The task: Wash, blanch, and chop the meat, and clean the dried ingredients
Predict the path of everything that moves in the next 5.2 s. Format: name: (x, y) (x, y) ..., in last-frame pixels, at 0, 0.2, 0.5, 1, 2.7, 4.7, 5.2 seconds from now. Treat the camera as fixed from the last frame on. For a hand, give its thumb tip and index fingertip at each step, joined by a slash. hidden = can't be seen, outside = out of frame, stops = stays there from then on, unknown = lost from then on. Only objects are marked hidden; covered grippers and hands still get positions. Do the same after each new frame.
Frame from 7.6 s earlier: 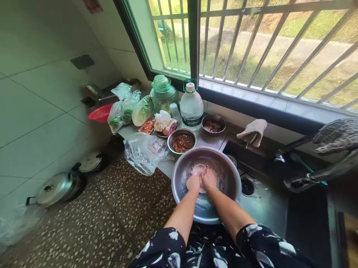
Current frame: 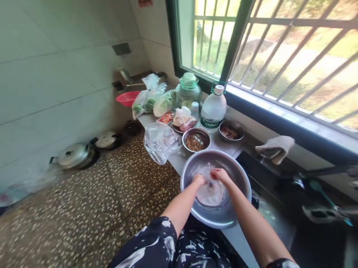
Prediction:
pale flat piece of meat: (210, 190) (212, 190) (211, 192) (212, 191) (210, 193) (208, 195) (206, 196)
pale flat piece of meat: hidden hidden hidden outside outside hidden (211, 177)
right hand: (212, 173)/(211, 174) (215, 179)/(213, 176) (211, 175)/(208, 173) (213, 173)/(215, 180) (221, 176)/(219, 174) unknown

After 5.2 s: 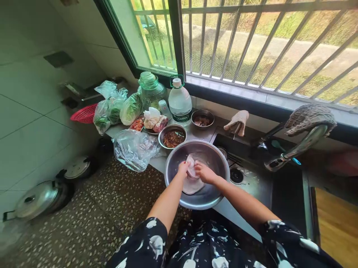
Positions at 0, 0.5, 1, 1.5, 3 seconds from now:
right hand: (197, 172)/(196, 172) (191, 162)/(195, 161) (197, 162)/(199, 163) (199, 157)/(200, 159) (197, 160)/(199, 161)

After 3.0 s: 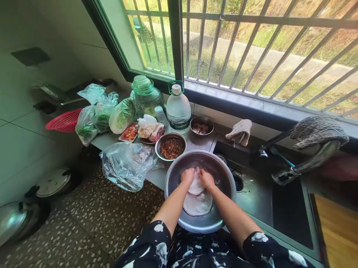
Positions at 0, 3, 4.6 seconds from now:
large steel basin: (200, 191) (200, 191) (237, 183)
pale flat piece of meat: (196, 183) (196, 184) (286, 180)
left hand: (194, 171)/(193, 173) (196, 175)/(199, 180) (284, 190)/(279, 181)
right hand: (200, 173)/(201, 173) (196, 191)/(199, 185) (247, 218)/(250, 222)

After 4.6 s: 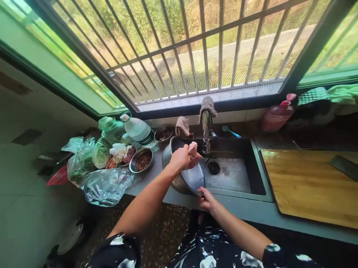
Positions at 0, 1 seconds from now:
large steel basin: (183, 167) (160, 176)
pale flat piece of meat: (193, 150) (171, 156)
left hand: (192, 157)/(189, 152) (173, 160)/(170, 158)
right hand: (197, 190)/(198, 192) (182, 186)/(184, 188)

